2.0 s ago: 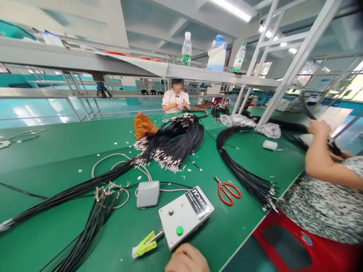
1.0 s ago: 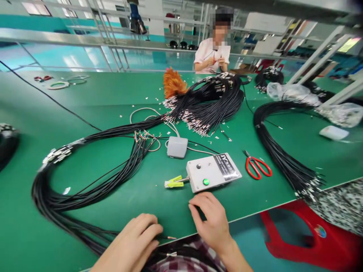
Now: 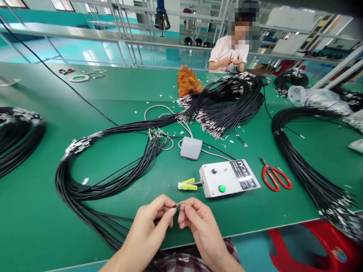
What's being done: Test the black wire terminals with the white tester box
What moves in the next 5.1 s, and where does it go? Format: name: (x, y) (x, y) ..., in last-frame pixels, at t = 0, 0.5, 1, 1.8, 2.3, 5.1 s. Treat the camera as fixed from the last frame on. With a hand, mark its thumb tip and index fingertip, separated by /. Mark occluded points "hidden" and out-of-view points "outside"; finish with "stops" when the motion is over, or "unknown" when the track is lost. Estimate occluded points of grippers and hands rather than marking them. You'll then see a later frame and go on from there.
black cable with stripped end: (175, 206) (175, 205) (177, 206) (175, 196) (175, 187) hidden
left hand: (177, 207)/(179, 216) (175, 207)/(178, 212) (178, 203)/(177, 207) (175, 194)/(175, 203) (175, 184)/(174, 192) unknown
right hand: (185, 204)/(180, 211) (180, 203)/(178, 206) (176, 207)/(179, 215) (187, 193)/(189, 191) (188, 186)/(191, 186) unknown

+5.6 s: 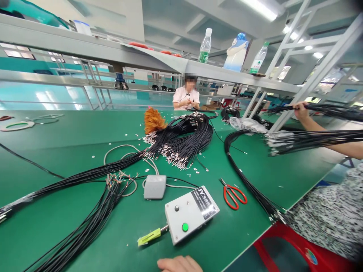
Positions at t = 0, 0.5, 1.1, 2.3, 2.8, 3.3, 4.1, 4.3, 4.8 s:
black cable with stripped end: hidden outside outside outside (131, 264) (134, 248) (137, 245) (138, 244) (124, 251)

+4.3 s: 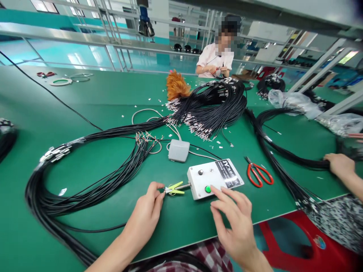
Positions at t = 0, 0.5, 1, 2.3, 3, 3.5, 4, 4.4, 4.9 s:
black cable with stripped end: (164, 190) (153, 192) (131, 144) hidden hidden hidden hidden hidden hidden
left hand: (163, 192)/(166, 190) (152, 191)/(154, 187) (134, 139)/(131, 142) (160, 221)/(162, 235) (157, 220)/(159, 225) (153, 220)/(159, 214) (165, 223)/(163, 220) (164, 217)/(168, 218) (160, 218)/(167, 223)
right hand: (216, 203)/(210, 204) (211, 208)/(206, 210) unknown

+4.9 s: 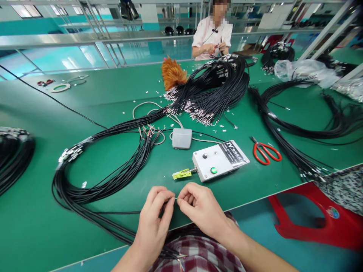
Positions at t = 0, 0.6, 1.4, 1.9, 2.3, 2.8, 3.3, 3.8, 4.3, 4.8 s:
black cable with stripped end: (174, 199) (172, 198) (168, 178) (171, 178) (171, 178) (163, 179) (114, 134) hidden hidden hidden
left hand: (170, 199)/(176, 202) (168, 198)/(175, 205) (169, 177)/(169, 182) (171, 176)/(171, 182) (171, 176)/(171, 182) (163, 177)/(164, 182) (126, 138)/(126, 142) (151, 244)/(156, 249) (155, 242)/(160, 251) (161, 229)/(167, 239)
right hand: (181, 201)/(179, 204) (174, 194)/(179, 203) (185, 172)/(184, 173) (185, 174)/(184, 174) (219, 176)/(214, 175) (217, 183)/(215, 187) (205, 198)/(195, 199) (203, 198)/(195, 199) stops

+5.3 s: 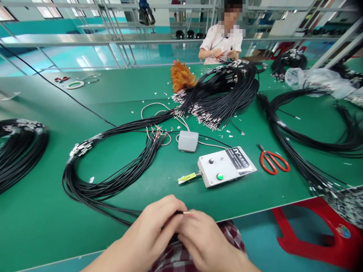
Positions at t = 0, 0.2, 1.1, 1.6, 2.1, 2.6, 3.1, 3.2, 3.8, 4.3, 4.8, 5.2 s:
black cable with stripped end: (180, 213) (179, 201) (178, 199) (179, 201) (180, 201) (173, 184) (176, 180) (176, 180) (177, 179) (167, 180) (119, 127) hidden
left hand: (180, 214)/(188, 220) (180, 203)/(185, 207) (184, 200)/(186, 200) (178, 198)/(178, 208) (178, 197)/(177, 207) (176, 181)/(173, 188) (177, 179)/(175, 185) (178, 179)/(175, 185) (178, 179)/(175, 185) (169, 180)/(167, 184) (134, 133)/(132, 137) (157, 228)/(165, 240)
right hand: (182, 238)/(171, 238) (178, 242)/(171, 244) (178, 200)/(182, 205) (187, 200)/(185, 204) (182, 199)/(185, 203) (191, 178)/(189, 175) (191, 176)/(192, 180) (190, 178)/(191, 178) (226, 190)/(222, 192) (218, 204)/(209, 206) (209, 205)/(198, 204) (207, 205)/(198, 205)

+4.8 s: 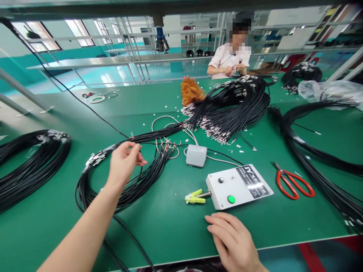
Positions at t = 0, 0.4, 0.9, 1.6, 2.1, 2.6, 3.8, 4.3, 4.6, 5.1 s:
black cable with stripped end: hidden hidden (188, 232) (192, 230) (188, 223) (186, 223) (187, 225) (187, 223) (187, 222) (186, 225)
left hand: (145, 147)/(143, 151) (163, 253)/(170, 270) (179, 231)/(179, 239) (189, 231)/(197, 239) (190, 227)/(188, 233) (190, 227)/(186, 234) (186, 227)/(188, 240) (187, 225)/(188, 237) (188, 225)/(188, 236) (195, 230)/(200, 224)
right hand: (219, 231)/(208, 230) (217, 231)/(207, 229) (204, 237)/(197, 234) (202, 236)/(198, 228) (190, 234)/(191, 220) (193, 219)/(189, 221) (196, 227)/(195, 231) (202, 225)/(199, 220) (190, 227)/(190, 225) (188, 225)/(190, 230)

